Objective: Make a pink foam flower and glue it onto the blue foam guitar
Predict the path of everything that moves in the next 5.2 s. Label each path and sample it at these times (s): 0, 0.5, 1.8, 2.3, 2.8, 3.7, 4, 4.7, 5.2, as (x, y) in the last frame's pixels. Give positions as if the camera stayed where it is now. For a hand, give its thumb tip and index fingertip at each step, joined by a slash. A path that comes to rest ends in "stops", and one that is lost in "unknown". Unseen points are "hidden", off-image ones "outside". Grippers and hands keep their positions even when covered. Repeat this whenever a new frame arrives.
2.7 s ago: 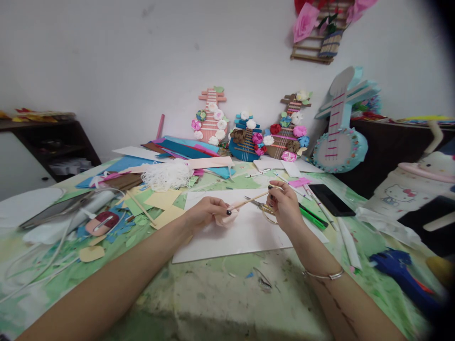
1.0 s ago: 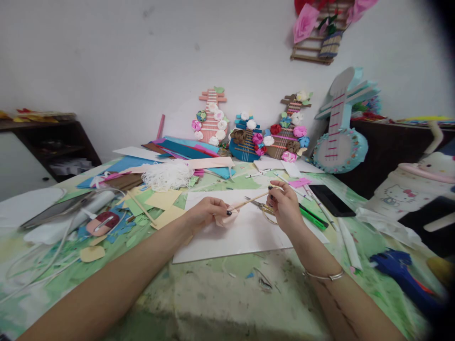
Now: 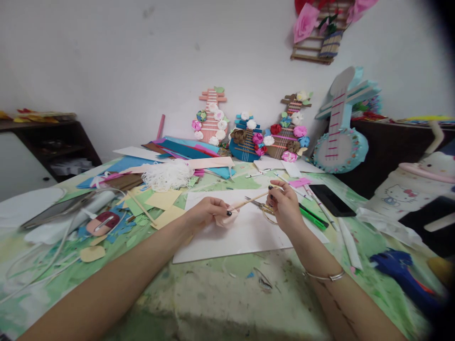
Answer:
pink paper flower: (227, 219) (227, 219) (227, 218) (228, 218) (228, 218) (231, 218) (234, 225) (235, 222) (238, 224)
thin wooden stick: (254, 199) (254, 199) (253, 196) (257, 194) (271, 190) (249, 183) (247, 185) (247, 185) (252, 178)
left hand: (233, 214)/(227, 212) (231, 215)/(226, 212) (232, 214)/(228, 212) (232, 212)/(228, 212) (232, 213)/(228, 211) (230, 209)/(233, 207) (239, 217)/(238, 209) (228, 217)/(233, 210) (235, 220)/(238, 213)
right hand: (269, 189)/(275, 184) (269, 189)/(275, 183) (270, 183)/(273, 187) (273, 181)/(277, 190) (286, 177)/(290, 188) (241, 206)/(245, 207) (240, 206)/(246, 209) (240, 207)/(243, 207) (241, 206)/(244, 205)

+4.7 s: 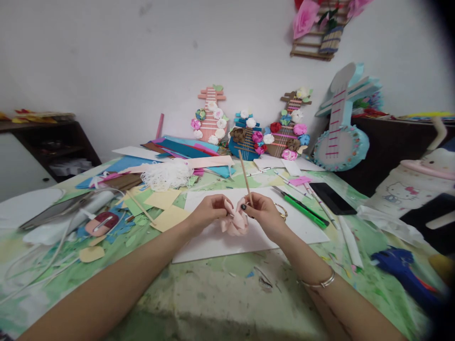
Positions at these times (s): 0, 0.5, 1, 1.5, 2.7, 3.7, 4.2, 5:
thin wooden stick: (247, 184) (252, 177) (253, 177) (249, 180) (258, 174) (257, 175) (260, 176) (267, 188)
left hand: (228, 216)/(232, 210) (235, 219)/(238, 212) (232, 221)/(233, 214) (229, 218)/(232, 210) (237, 213)/(233, 206) stops
right hand: (240, 206)/(243, 206) (241, 205)/(244, 204) (240, 205)/(245, 206) (238, 208)/(243, 208) (240, 203)/(249, 204) (240, 205)/(246, 204) (240, 207)/(245, 196) (239, 208)/(239, 203)

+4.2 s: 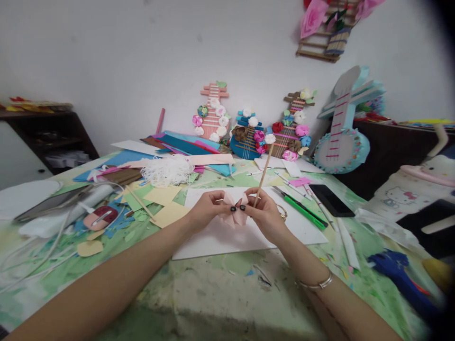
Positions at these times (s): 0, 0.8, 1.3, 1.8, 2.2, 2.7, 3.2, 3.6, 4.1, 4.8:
pink paper flower: (236, 212) (236, 216) (235, 218) (235, 218) (235, 219) (229, 223) (234, 226) stops
thin wooden stick: (264, 175) (270, 188) (266, 187) (266, 189) (267, 190) (242, 194) (265, 185) (262, 186) (264, 182) (261, 185)
left hand: (237, 210)/(233, 205) (238, 212)/(233, 208) (238, 210)/(235, 209) (237, 209)/(235, 208) (237, 208)/(235, 208) (234, 211)/(232, 209) (232, 213)/(232, 210) (231, 212)/(232, 209) (235, 217)/(237, 216) (239, 212)/(236, 211)
right hand: (242, 206)/(247, 195) (241, 207)/(241, 202) (237, 212)/(241, 207) (237, 213)/(242, 207) (237, 213)/(243, 206) (229, 219)/(239, 216) (237, 219)/(242, 216) (238, 219)/(244, 217) (240, 215)/(246, 214) (239, 218)/(243, 215)

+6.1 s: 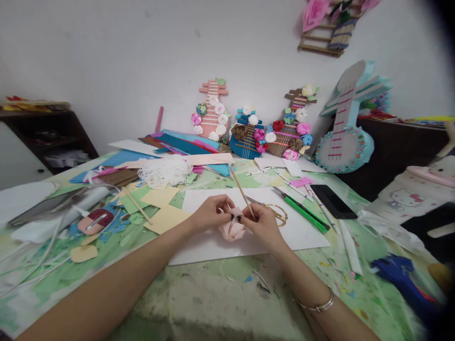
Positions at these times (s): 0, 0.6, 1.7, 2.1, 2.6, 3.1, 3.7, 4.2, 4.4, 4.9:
thin wooden stick: (242, 192) (238, 204) (238, 206) (239, 209) (239, 207) (240, 207) (242, 210) (242, 213) (242, 212) (243, 209)
left hand: (233, 218)/(234, 212) (237, 209)/(235, 208) (237, 207)/(238, 209) (236, 210)/(239, 210) (235, 210)/(235, 207) (234, 210)/(235, 207) (230, 215)/(236, 214) (232, 217)/(237, 220) (234, 217)/(237, 219) (232, 201)/(232, 219)
right hand: (238, 218)/(244, 220) (252, 209)/(245, 208) (255, 212)/(234, 208) (252, 209)/(249, 207) (253, 208)/(255, 212) (253, 207)/(258, 210) (255, 210)/(260, 213) (254, 210)/(255, 213) stops

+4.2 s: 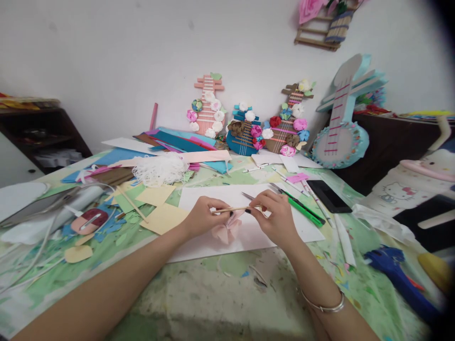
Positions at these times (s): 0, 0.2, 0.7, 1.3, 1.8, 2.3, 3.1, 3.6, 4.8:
left hand: (229, 213)/(234, 217) (230, 214)/(234, 215) (229, 198)/(228, 216) (227, 202)/(219, 217) (231, 206)/(234, 205) (232, 208)/(236, 205) (232, 212)/(239, 207) (235, 215)/(240, 212) (232, 210)/(233, 211)
right hand: (250, 206)/(251, 209) (251, 207)/(252, 209) (252, 205)/(253, 208) (252, 204)/(252, 207) (254, 202)/(254, 206) (251, 205)/(254, 205) (244, 207)/(254, 208) (241, 207)/(256, 210) (239, 212)/(257, 211)

